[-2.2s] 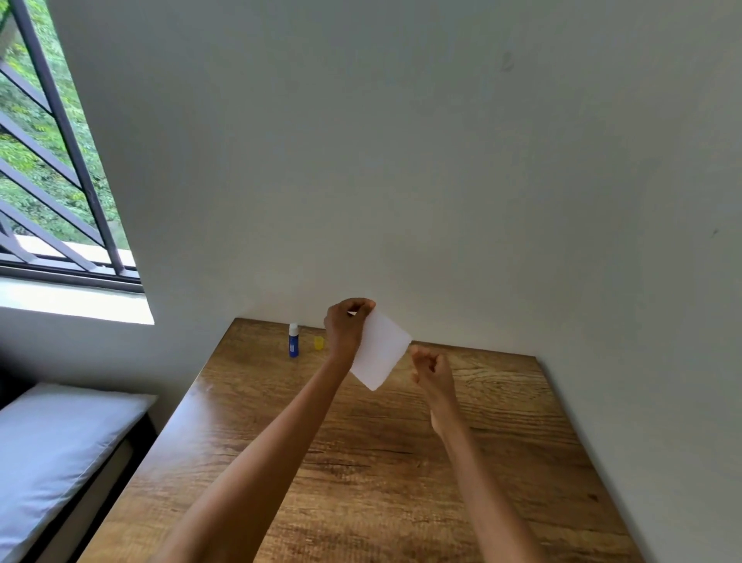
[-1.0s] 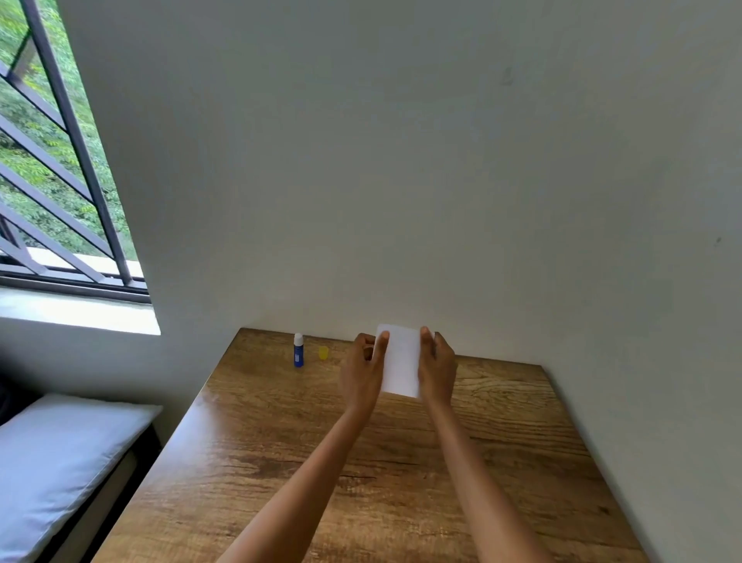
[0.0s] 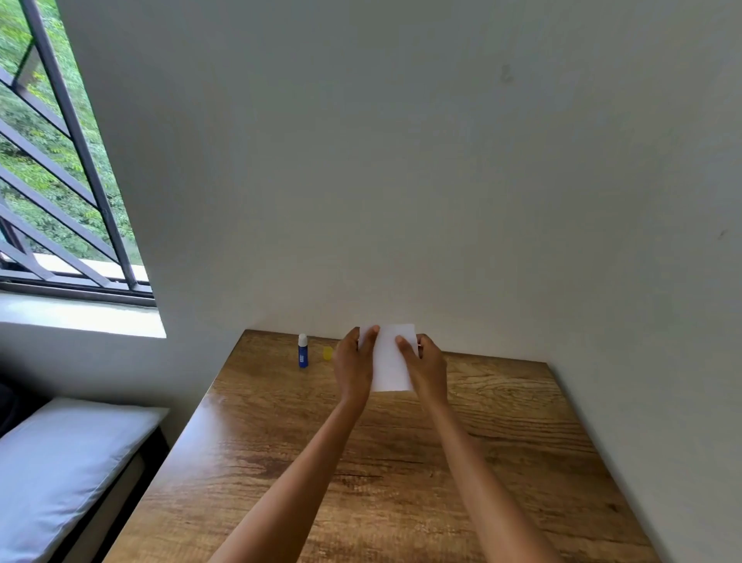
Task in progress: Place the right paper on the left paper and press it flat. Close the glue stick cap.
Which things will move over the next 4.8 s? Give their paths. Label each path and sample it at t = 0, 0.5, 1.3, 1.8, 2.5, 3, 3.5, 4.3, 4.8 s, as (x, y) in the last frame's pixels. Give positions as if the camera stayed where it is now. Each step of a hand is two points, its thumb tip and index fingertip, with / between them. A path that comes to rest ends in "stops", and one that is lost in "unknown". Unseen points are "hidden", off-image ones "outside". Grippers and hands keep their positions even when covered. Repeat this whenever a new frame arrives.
white paper: (388, 358) (382, 338) (385, 334) (394, 345) (398, 360) (422, 377) (432, 380) (448, 382) (443, 382)
left hand: (374, 325)/(372, 347) (371, 327)/(368, 337) (372, 323)/(370, 338) (385, 330)/(382, 343) (387, 345)/(382, 358) (395, 346)/(400, 361) (408, 348)/(411, 364) (433, 382)/(426, 371) (379, 375)/(380, 372)
right hand: (401, 335)/(405, 352) (383, 345)/(389, 345) (414, 337)/(402, 349) (397, 324)/(405, 335) (423, 338)/(416, 357) (446, 352)/(436, 371) (451, 366)/(442, 373) (465, 382)/(471, 385) (410, 359)/(409, 362)

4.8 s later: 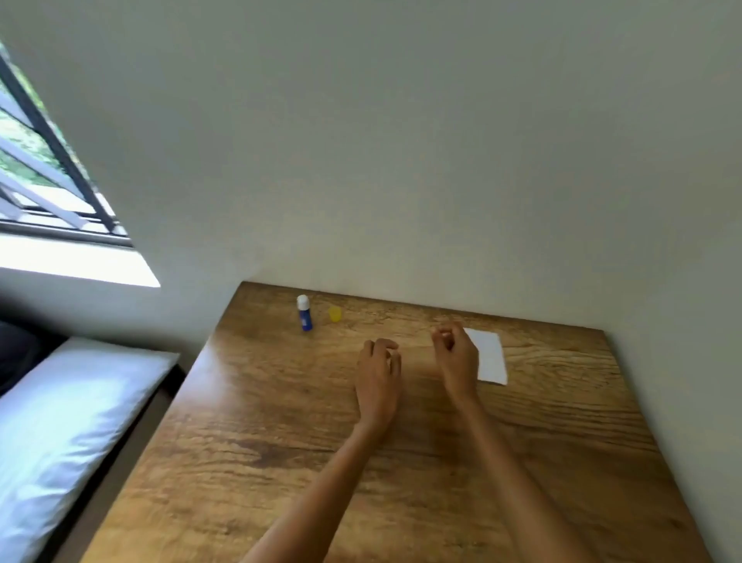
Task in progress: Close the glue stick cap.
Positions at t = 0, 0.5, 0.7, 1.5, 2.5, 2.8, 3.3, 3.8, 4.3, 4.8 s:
blue glue stick: (305, 313) (305, 313) (305, 311) (410, 242) (431, 253) (423, 255) (420, 246) (424, 252) (420, 264) (440, 267)
left hand: (394, 350)/(396, 345) (310, 321)/(292, 306) (307, 317)/(308, 312) (415, 256)/(424, 254) (439, 258)/(449, 248) (430, 260)/(438, 250) (426, 253)/(438, 241) (429, 261)/(436, 249) (433, 271)/(433, 268) (451, 273)/(451, 261)
right hand: (434, 331)/(433, 334) (319, 325)/(316, 325) (319, 324)/(320, 319) (413, 276)/(403, 275) (432, 285)/(424, 279) (413, 281)/(412, 274) (414, 278)/(414, 262) (423, 282)/(424, 277) (409, 289)/(428, 290) (421, 288)/(443, 289)

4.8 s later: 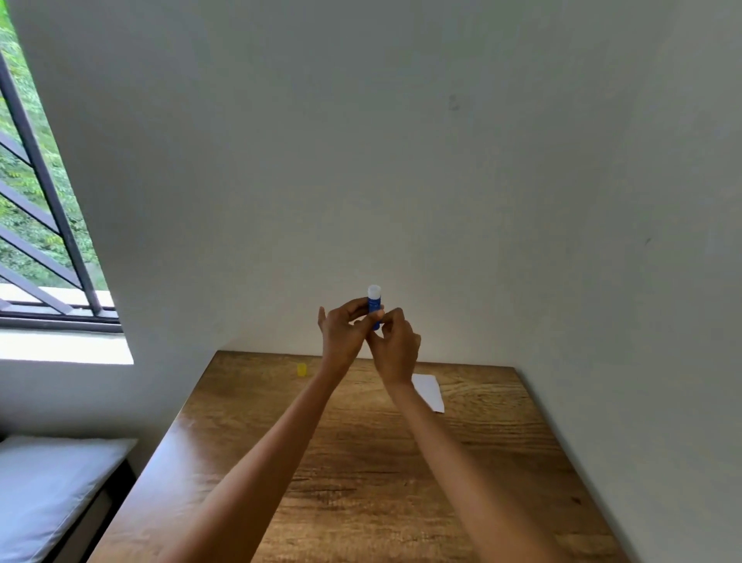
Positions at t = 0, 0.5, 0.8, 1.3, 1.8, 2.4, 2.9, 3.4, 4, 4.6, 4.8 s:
blue glue stick: (374, 306) (379, 323) (377, 348) (381, 363) (370, 367) (360, 360) (357, 362) (351, 367) (310, 371) (274, 371) (280, 369)
left hand: (380, 308)/(380, 300) (380, 327)/(380, 317) (382, 358)/(385, 346) (384, 371)/(386, 359) (374, 375)/(375, 365) (366, 369)/(367, 357) (364, 371)/(363, 360) (354, 372)/(354, 362) (314, 379)/(311, 369) (279, 375)/(277, 367) (282, 376)/(284, 369)
right hand: (364, 324)/(379, 324) (369, 335)/(378, 336) (370, 363)/(378, 367) (374, 377)/(378, 369) (366, 382)/(368, 367) (359, 378)/(364, 367) (357, 376)/(361, 362) (354, 379)/(351, 361) (312, 386)/(313, 377) (291, 369)/(308, 355) (298, 370)/(306, 360)

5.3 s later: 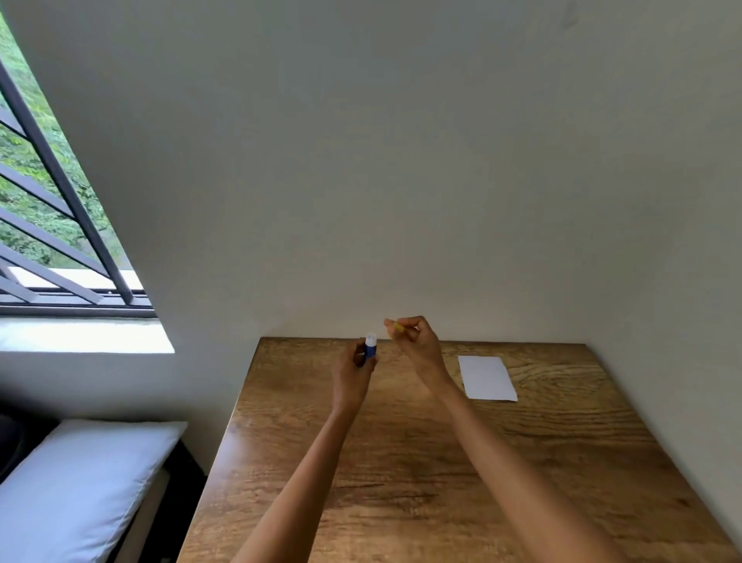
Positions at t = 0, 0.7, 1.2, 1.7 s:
blue glue stick: (370, 349) (433, 359) (439, 366) (439, 362)
yellow glue cap: (397, 330) (440, 344) (440, 353) (437, 351)
left hand: (376, 356)/(374, 348) (437, 368)/(438, 360) stops
right hand: (386, 328)/(395, 324) (433, 347)/(435, 337) (444, 367)/(442, 355) (445, 371)/(439, 360)

